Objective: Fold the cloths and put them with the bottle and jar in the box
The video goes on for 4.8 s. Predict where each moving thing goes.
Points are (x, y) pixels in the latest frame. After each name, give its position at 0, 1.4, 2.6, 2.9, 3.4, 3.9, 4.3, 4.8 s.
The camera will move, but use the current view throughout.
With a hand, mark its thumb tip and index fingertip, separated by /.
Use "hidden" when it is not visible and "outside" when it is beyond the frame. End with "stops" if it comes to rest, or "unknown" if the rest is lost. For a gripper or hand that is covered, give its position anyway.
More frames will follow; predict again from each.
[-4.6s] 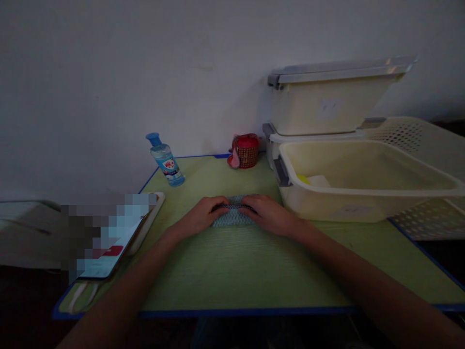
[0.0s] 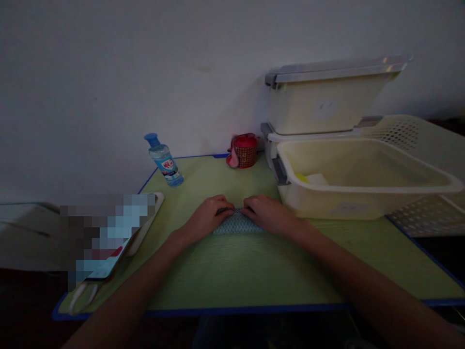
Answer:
left hand: (233, 210)/(236, 213) (232, 210)/(237, 212) (232, 211)/(236, 212) (231, 210)/(237, 212) (231, 211)/(236, 212) (231, 211)/(235, 211) (232, 211)/(227, 211) (228, 209)/(225, 209)

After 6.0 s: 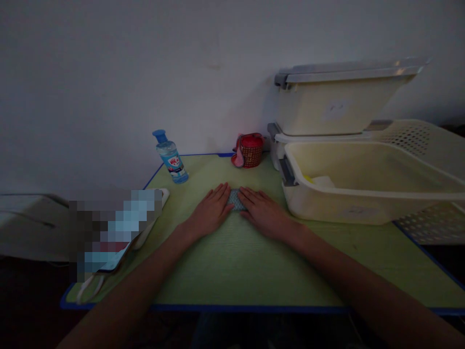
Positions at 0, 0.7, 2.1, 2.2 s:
gray-green knitted cloth: (235, 201) (237, 193) (239, 180) (244, 165)
left hand: (233, 204)/(231, 188) (227, 197)/(229, 192) (223, 183)/(220, 196) (224, 183)/(223, 195)
right hand: (241, 212)/(237, 195) (249, 193)/(249, 194) (248, 181)/(245, 169) (254, 167)/(253, 155)

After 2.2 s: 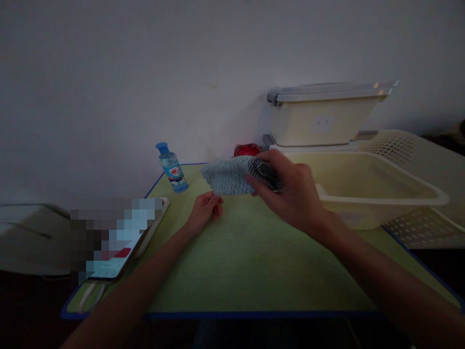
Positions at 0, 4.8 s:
open cream plastic box with gray latches: (355, 190) (325, 227)
left hand: (222, 192)/(221, 204) (287, 262)/(287, 262)

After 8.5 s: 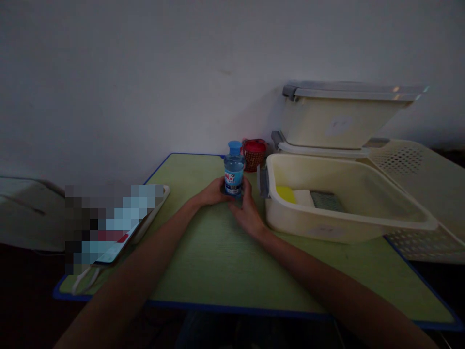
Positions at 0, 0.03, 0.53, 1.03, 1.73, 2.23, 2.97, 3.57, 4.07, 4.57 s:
left hand: (236, 200)/(239, 184) (237, 202)/(240, 186) (239, 203)/(240, 187) (241, 192)/(238, 186) (240, 191)/(231, 175) (239, 190)/(233, 176) (235, 181)/(232, 176) (231, 179)/(230, 174) (233, 182)/(230, 174) (236, 185)/(235, 176)

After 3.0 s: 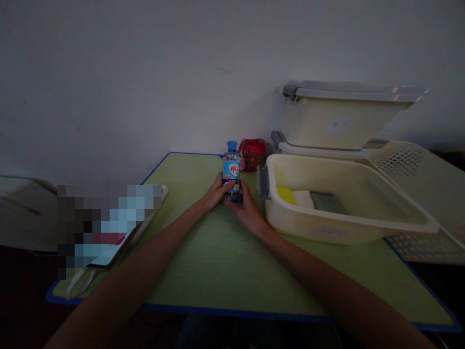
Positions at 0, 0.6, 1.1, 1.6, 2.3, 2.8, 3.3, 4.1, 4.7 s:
left hand: (234, 181)/(231, 176) (231, 180)/(230, 174) (232, 182)/(229, 174) (235, 185)/(234, 176) (246, 192)/(238, 179) (237, 176)/(236, 174) (246, 185)/(237, 175) (242, 181)/(236, 175) (246, 188)/(238, 176)

